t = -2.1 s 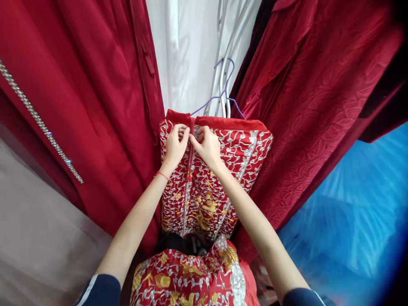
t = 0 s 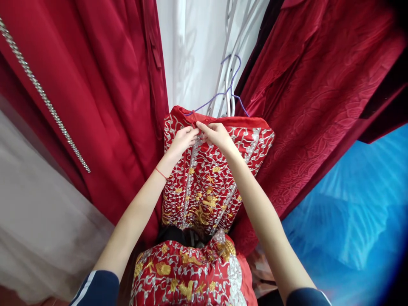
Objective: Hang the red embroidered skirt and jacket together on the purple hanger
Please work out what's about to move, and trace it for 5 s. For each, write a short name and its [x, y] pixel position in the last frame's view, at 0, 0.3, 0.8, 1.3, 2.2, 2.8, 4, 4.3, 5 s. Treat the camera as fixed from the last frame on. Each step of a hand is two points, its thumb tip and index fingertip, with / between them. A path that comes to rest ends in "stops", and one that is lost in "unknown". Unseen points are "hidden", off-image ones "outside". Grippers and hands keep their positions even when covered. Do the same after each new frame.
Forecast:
left hand: [199, 129]/[194, 135] [198, 133]/[192, 137] [196, 130]/[192, 137] [196, 128]/[196, 131] [179, 125]/[184, 128] [193, 99]/[195, 100] [179, 118]/[178, 117] [179, 117]/[178, 116] [176, 107]/[174, 110]
right hand: [196, 123]/[203, 134] [194, 129]/[207, 130] [198, 125]/[198, 135] [199, 153]/[196, 148] [219, 127]/[217, 132] [210, 108]/[205, 118] [220, 125]/[217, 118] [219, 126]/[216, 119] [267, 119]/[269, 127]

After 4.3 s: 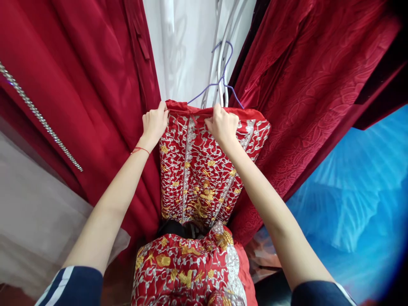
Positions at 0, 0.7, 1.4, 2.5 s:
left hand: [171, 111]/[169, 110] [166, 100]/[165, 103] [167, 106]/[167, 106] [173, 90]/[173, 91]
right hand: [212, 119]/[209, 112] [261, 109]/[263, 117] [257, 113]/[260, 115] [260, 106]/[266, 107]

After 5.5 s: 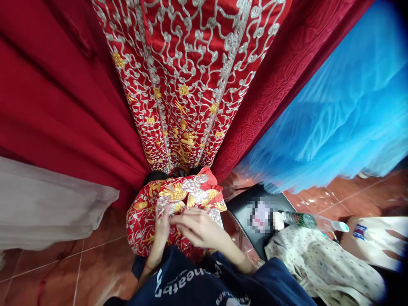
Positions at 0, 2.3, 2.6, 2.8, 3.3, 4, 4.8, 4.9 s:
red and gold embroidered jacket: [175, 212] [195, 213] [164, 213] [162, 205] [163, 200] [170, 186] [119, 124] [109, 129]
left hand: [163, 203]/[165, 200] [207, 227]/[214, 221] [185, 199]/[186, 178] [166, 187]/[155, 177] [166, 189]/[154, 179] [145, 182]/[148, 174] [26, 2]/outside [60, 17]/outside
right hand: [183, 222]/[173, 218] [89, 116]/[94, 128] [90, 288]/[99, 300] [114, 267]/[111, 255] [190, 173]/[192, 172] [219, 169]/[218, 164] outside outside

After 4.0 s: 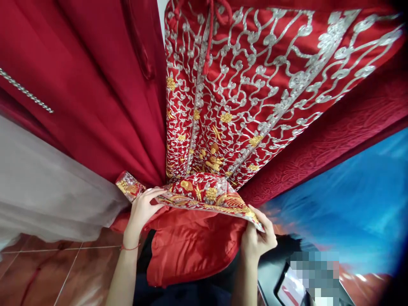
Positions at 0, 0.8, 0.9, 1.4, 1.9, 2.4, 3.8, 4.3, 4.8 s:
red embroidered skirt: [239, 98] [239, 98] [239, 98] [236, 123] [227, 128] [228, 127] [233, 126] [208, 143] [231, 133]
red and gold embroidered jacket: [191, 223] [162, 146] [150, 150] [113, 149] [140, 132] [132, 97] [142, 80] outside [94, 75]
left hand: [160, 198]/[165, 191] [122, 33]/outside [145, 46]/outside [105, 19]/[108, 29] [112, 12]/[109, 18] outside outside outside outside
right hand: [251, 214]/[251, 207] [205, 8]/[205, 19] outside outside outside outside outside unknown

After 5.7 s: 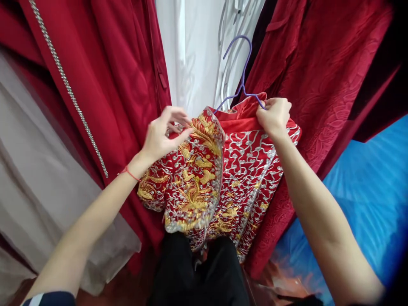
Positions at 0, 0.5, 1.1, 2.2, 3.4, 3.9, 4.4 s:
red embroidered skirt: [245, 183] [240, 182] [240, 186] [239, 177] [223, 182] [216, 179] hidden
red and gold embroidered jacket: [188, 174] [182, 168] [191, 182] [175, 169] [165, 175] [167, 169] [154, 185]
purple hanger: [243, 88] [241, 92] [233, 103] [248, 85] [209, 100] [194, 98] hidden
left hand: [199, 133]/[190, 117] [157, 136]/[149, 140] [201, 151]/[189, 145] [189, 125]/[164, 129] [169, 131]/[146, 134] [162, 131]/[144, 134] unknown
right hand: [259, 104]/[259, 111] [259, 106]/[260, 112] [252, 111]/[253, 118] unknown

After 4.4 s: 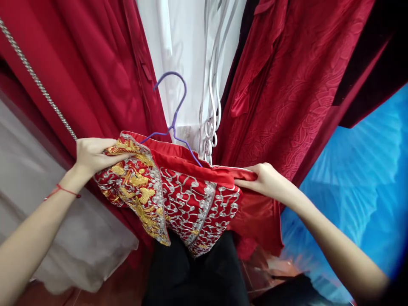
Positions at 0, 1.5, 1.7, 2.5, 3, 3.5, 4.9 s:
red embroidered skirt: hidden [185, 166] [182, 165] [206, 184] [201, 168] [198, 171] [200, 226]
red and gold embroidered jacket: [140, 183] [171, 176] [167, 179] [159, 176] [151, 166] [155, 171] [192, 174]
purple hanger: hidden [182, 94] [173, 101] [179, 103] [165, 80] [155, 84] [209, 98]
right hand: [232, 179]/[240, 181] [200, 176]/[196, 175] [201, 173]/[197, 172] [280, 108]/[280, 98] [273, 148]/[271, 142] [259, 164]/[261, 164] [233, 136]/[241, 141]

